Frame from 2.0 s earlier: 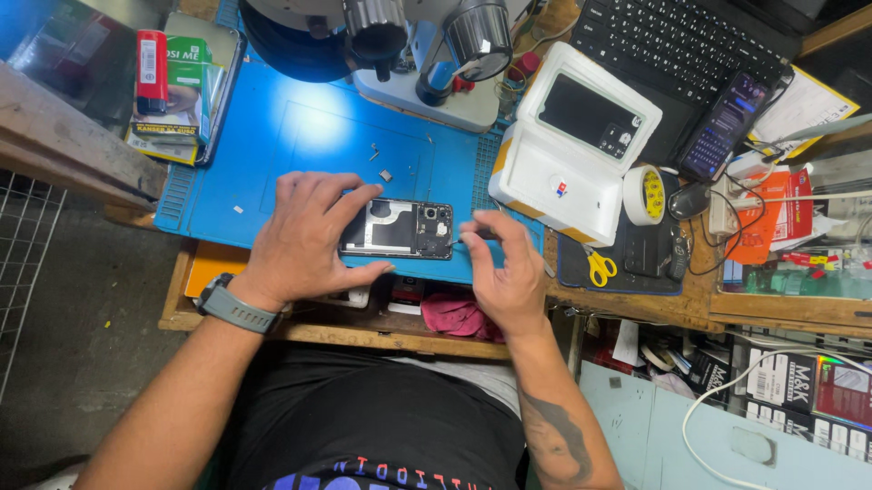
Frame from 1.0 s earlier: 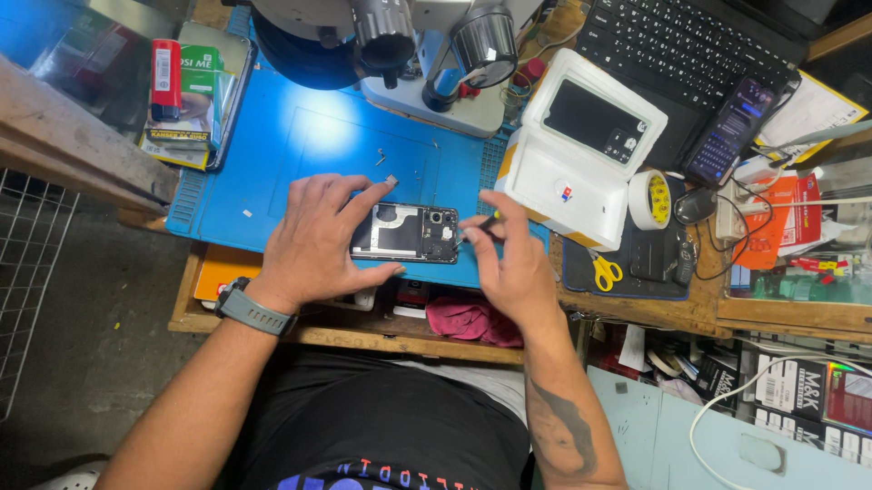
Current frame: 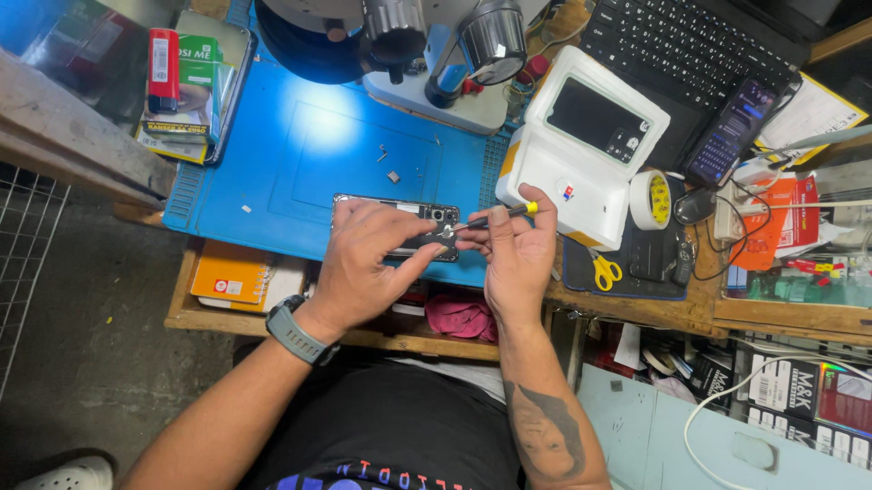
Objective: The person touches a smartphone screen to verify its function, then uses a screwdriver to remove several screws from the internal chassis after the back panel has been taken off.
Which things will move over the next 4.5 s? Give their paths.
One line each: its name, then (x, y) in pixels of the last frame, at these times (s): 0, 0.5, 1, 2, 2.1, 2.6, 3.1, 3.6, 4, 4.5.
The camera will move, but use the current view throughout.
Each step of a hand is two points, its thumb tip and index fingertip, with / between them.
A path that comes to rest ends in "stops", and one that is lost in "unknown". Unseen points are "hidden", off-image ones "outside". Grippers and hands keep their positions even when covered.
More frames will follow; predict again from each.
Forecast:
black screwdriver with yellow cap: (496, 218) (495, 219) (517, 227) (503, 243) (501, 243) (494, 244) (491, 243) (474, 249) stops
left hand: (438, 251)/(429, 230) (444, 234)/(440, 236) (427, 198)/(428, 193) (451, 242)/(438, 233) (451, 243)/(437, 234) (450, 244)/(435, 237) (445, 265)/(439, 228) (410, 269)/(408, 205) (409, 269)/(407, 205) (393, 259)/(386, 188)
right hand: (499, 210)/(519, 185) (499, 211)/(519, 190) (504, 227)/(540, 202) (482, 246)/(540, 223) (480, 246)/(537, 225) (471, 248)/(522, 227) (474, 247)/(516, 218) (459, 253)/(482, 221) (456, 251)/(478, 219) (455, 255)/(475, 214)

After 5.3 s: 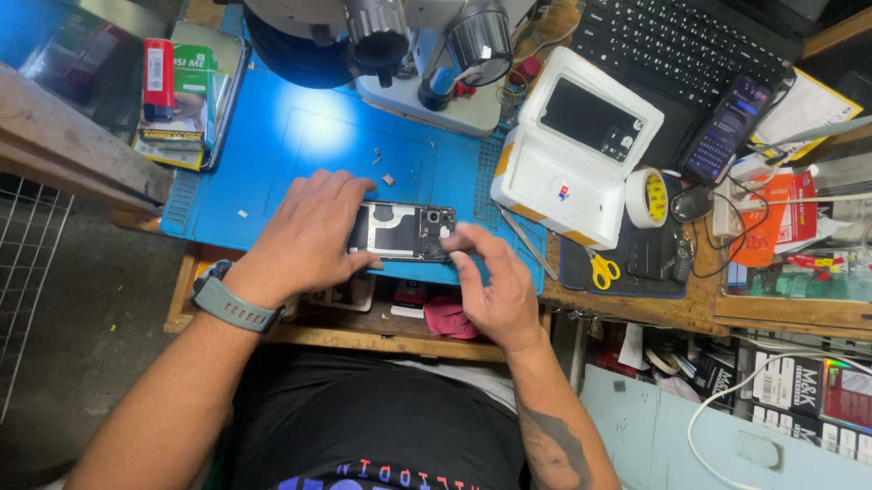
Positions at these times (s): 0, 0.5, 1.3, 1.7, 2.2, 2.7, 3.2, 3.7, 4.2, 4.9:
black smartphone with exposed internals: (392, 231) (392, 231) (434, 255) (455, 291) (459, 305) (463, 312) (469, 313) stops
black screwdriver with yellow cap: (462, 249) (464, 247) (505, 248) (506, 256) (508, 262) (510, 265) (519, 267) (520, 269) stops
left hand: (374, 262)/(372, 186) (376, 259)/(378, 178) (417, 274)/(422, 248) (437, 307)/(449, 288) (445, 322)/(456, 299) (456, 334)/(467, 304) (454, 336)/(469, 309) (455, 334)/(472, 306) stops
right hand: (449, 251)/(465, 222) (453, 256)/(471, 215) (477, 247)/(477, 230) (475, 255)/(468, 243) (482, 263)/(473, 255) (488, 267)/(478, 260) (493, 274)/(487, 258) (506, 271)/(492, 268) (517, 274)/(501, 275) (526, 271)/(503, 270)

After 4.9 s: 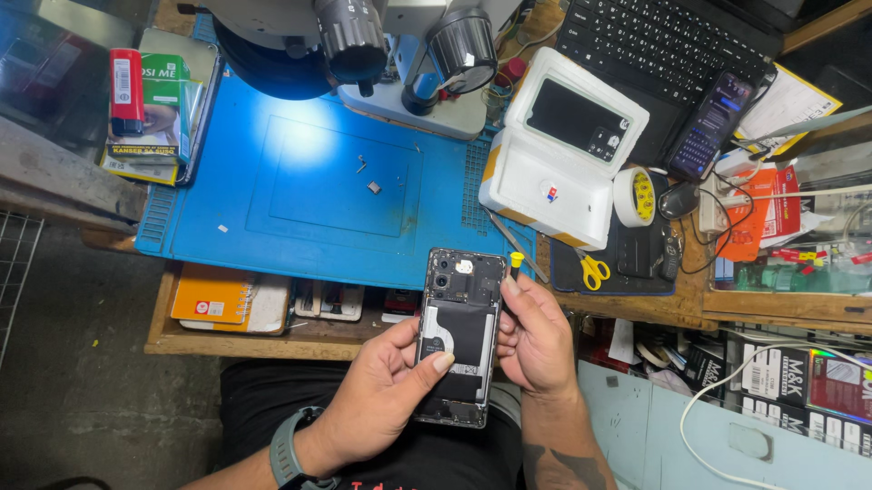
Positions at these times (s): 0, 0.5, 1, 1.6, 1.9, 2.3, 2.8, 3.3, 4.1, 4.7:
black smartphone with exposed internals: (459, 338) (456, 334) (453, 336) (450, 338) (450, 338) (453, 338) (455, 339) (457, 339) (456, 339) (402, 254)
black screwdriver with yellow cap: (512, 286) (504, 282) (507, 285) (504, 287) (507, 288) (508, 289) (510, 289) (510, 289) (509, 289) (510, 257)
left hand: (446, 356)/(466, 326) (448, 359)/(465, 323) (443, 361)/(461, 327) (437, 358)/(457, 330) (436, 361)/(457, 330) (439, 362)/(458, 328) (442, 363)/(462, 327) (444, 364)/(462, 327) (441, 361)/(460, 326) (396, 293)/(389, 217)
right hand: (514, 283)/(490, 283) (507, 276)/(482, 275) (508, 281)/(481, 282) (507, 283)/(478, 283) (509, 284)/(480, 287) (511, 287)/(480, 285) (511, 286)/(483, 285) (511, 286)/(483, 283) (510, 285)/(483, 284) (509, 260)/(497, 244)

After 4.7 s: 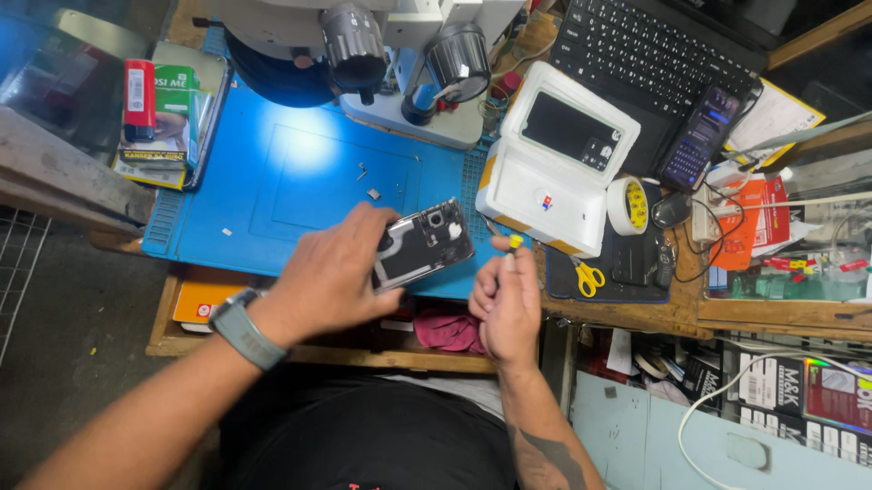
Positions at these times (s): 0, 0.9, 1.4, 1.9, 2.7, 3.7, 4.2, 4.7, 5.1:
black smartphone with exposed internals: (405, 253) (379, 245) stops
black screwdriver with yellow cap: (510, 259) (487, 222) (495, 198) (480, 201) (461, 186) (466, 185) (471, 185) (482, 240) (472, 319)
left hand: (398, 290)/(393, 217) (356, 282)/(355, 175) (357, 274)/(354, 175) (392, 187)/(390, 177) (351, 201)/(356, 170) (420, 195)/(408, 184) (427, 192)/(415, 179) (420, 239)/(417, 231) (421, 318)/(417, 311)
right hand: (508, 262)/(497, 246) (478, 224)/(510, 200) (486, 204)/(535, 173) (464, 205)/(500, 172) (447, 191)/(475, 176) (454, 188)/(484, 175) (459, 188)/(491, 174) (471, 242)/(510, 229) (463, 322)/(500, 317)

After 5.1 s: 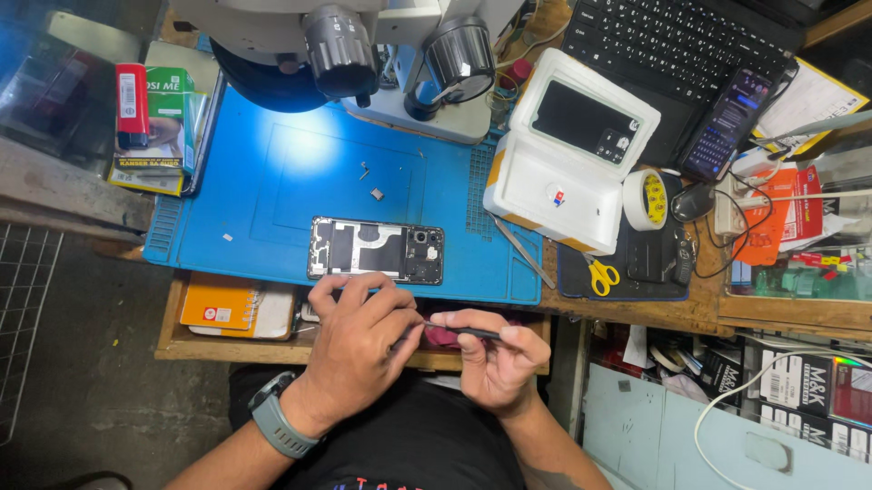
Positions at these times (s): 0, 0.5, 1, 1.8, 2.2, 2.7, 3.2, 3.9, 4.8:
black screwdriver with yellow cap: (473, 332) (463, 338) (465, 342) (461, 345) (471, 333) (437, 281) (430, 283) (440, 291) (462, 185)
left hand: (420, 331)/(415, 324) (418, 339)/(410, 332) (419, 340)/(412, 331) (420, 344)/(412, 333) (425, 356)/(411, 297) (375, 300)/(349, 220) (375, 301)/(352, 214) (374, 300)/(350, 211) (374, 300)/(347, 208)
right hand: (463, 333)/(501, 331) (450, 342)/(489, 331) (457, 348)/(493, 338) (455, 353)/(489, 343) (465, 341)/(502, 320) (433, 283)/(452, 260) (402, 291)/(430, 258) (405, 288)/(418, 266) (452, 184)/(480, 160)

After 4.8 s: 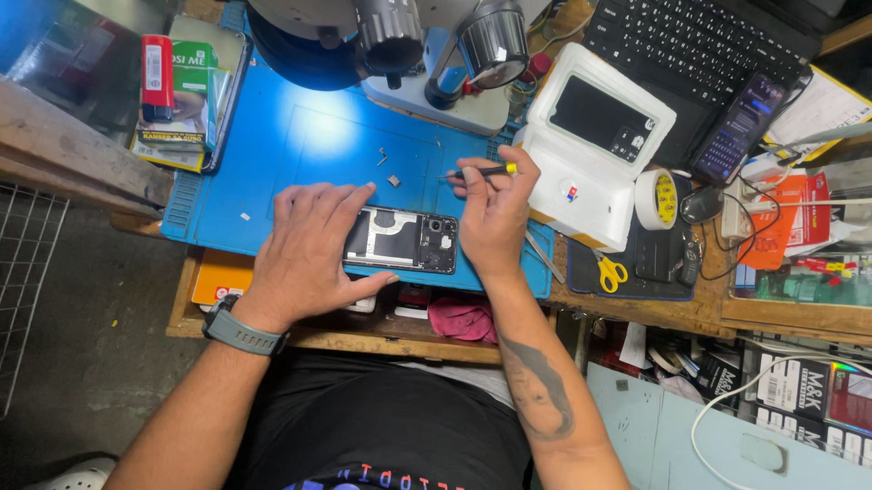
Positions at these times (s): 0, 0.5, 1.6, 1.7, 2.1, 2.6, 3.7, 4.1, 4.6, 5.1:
black screwdriver with yellow cap: (481, 171) (485, 240) (477, 323) (482, 325) (484, 324) (506, 248) (472, 231) (472, 214) stops
left hand: (390, 280)/(369, 186) (409, 265)/(400, 228) (435, 321)/(426, 321) (436, 321)/(425, 319) (446, 332)/(433, 298) (376, 268)/(377, 184) (380, 270)/(375, 202) stops
right hand: (471, 170)/(500, 148) (472, 246)/(505, 223) (470, 331)/(501, 310) (473, 334)/(511, 313) (474, 333)/(519, 309) (493, 251)/(534, 238) (461, 234)/(486, 207) (456, 225)/(474, 192) stops

